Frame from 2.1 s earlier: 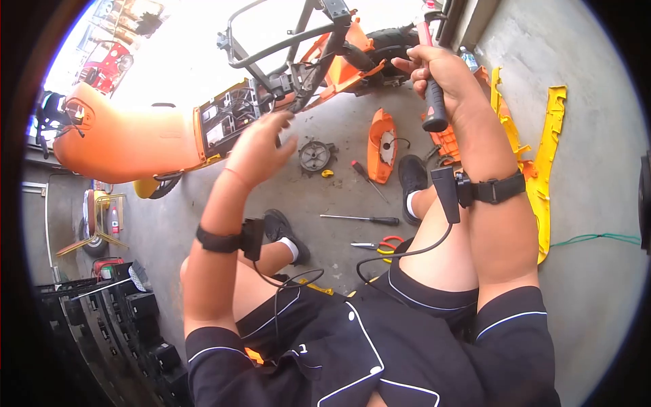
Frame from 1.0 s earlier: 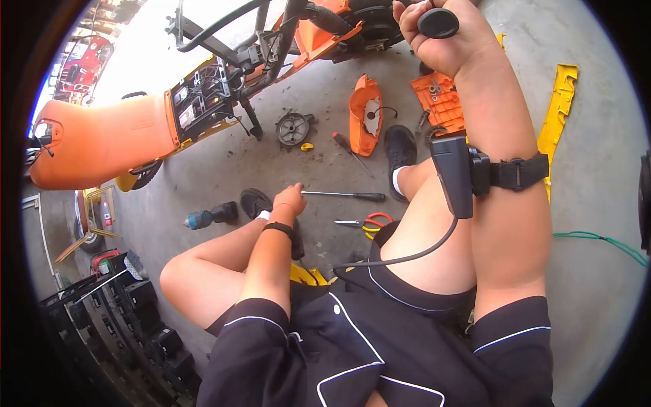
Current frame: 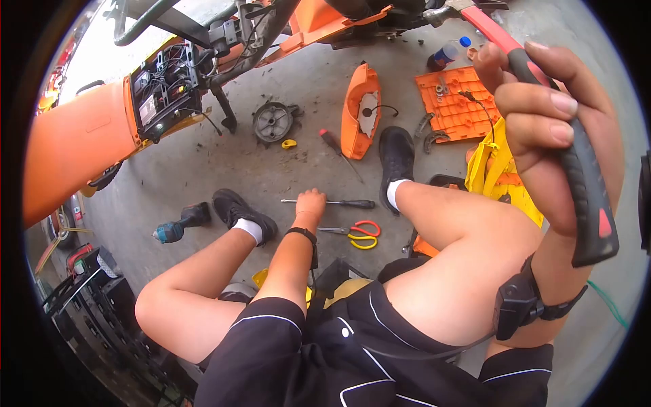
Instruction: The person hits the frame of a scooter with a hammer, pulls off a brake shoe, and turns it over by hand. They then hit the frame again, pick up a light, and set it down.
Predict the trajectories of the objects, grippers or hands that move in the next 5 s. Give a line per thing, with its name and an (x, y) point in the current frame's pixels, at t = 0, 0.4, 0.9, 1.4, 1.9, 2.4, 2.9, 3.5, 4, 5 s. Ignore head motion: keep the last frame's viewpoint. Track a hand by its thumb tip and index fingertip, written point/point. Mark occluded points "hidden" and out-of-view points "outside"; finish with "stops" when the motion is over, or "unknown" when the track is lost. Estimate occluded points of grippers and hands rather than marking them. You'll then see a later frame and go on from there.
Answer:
red and black claw hammer: (539, 86) (500, 60) (466, 45) (457, 52) (427, 89) (403, 112) (406, 127) (373, 129) (336, 180) (329, 184)
round metal brake shoe assembly: (273, 121) (273, 121) (272, 122) (269, 132) (277, 163) (294, 197) stops
left hand: (320, 200)/(320, 200) (322, 198)/(320, 196) (271, 139)/(277, 150) (264, 137)/(266, 139) (267, 179)/(262, 165) (286, 198)/(285, 192) (298, 218)/(298, 209) (297, 211)/(300, 194) (297, 212)/(296, 191) (299, 207)/(295, 188)
right hand: (539, 42)/(481, 33) (512, 40)/(463, 50) (494, 38)/(448, 46) (442, 28)/(419, 43) (398, 57)/(391, 60) (370, 95)/(364, 90) (367, 113)/(354, 108) (339, 118)/(336, 120) (325, 176)/(337, 192) (320, 185)/(334, 194)

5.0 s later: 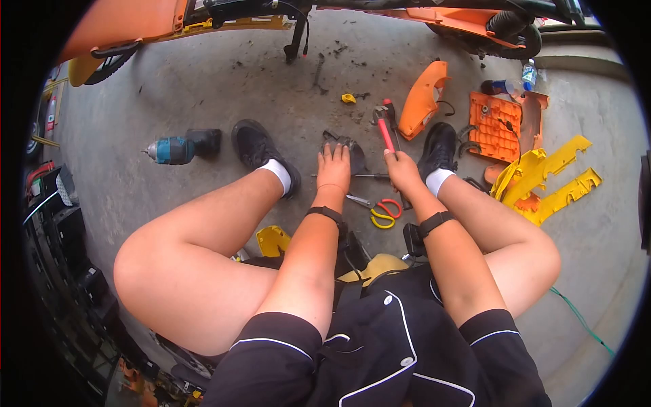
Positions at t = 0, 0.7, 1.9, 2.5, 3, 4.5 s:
red and black claw hammer: (393, 153) (395, 159) (514, 171) (532, 174) (539, 152) hidden
round metal brake shoe assembly: (345, 156) (344, 156) (291, 120) (253, 86) stops
left hand: (341, 167)/(344, 146) (340, 168)/(344, 146) (285, 122)/(281, 123) (235, 43)/(246, 51) (258, 15)/(242, 20) unknown
right hand: (386, 151)/(390, 164) (389, 160)/(397, 168) (517, 177)/(503, 184) (525, 172)/(518, 192) (534, 156)/(519, 174) (468, 97)/(439, 99)

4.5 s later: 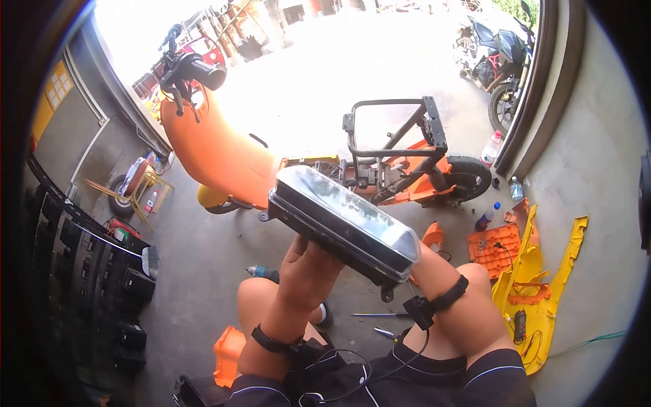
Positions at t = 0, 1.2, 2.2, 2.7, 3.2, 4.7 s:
red and black claw hammer: hidden (579, 300) (556, 301) (394, 226) (363, 323) (375, 339)
black rectangular light with clear lens: (344, 224) (548, 281) (516, 325) stops
left hand: (309, 238)/(321, 214) (386, 237)/(393, 225) (371, 245)/(373, 236) (334, 240)/(330, 229) (300, 238)/(300, 233) (278, 207)/(279, 197)
right hand: (365, 230)/(358, 234) (557, 308)/(568, 299) (544, 306)/(549, 303) (396, 251)/(401, 244) (372, 322)/(373, 320) (391, 172)/(391, 168)

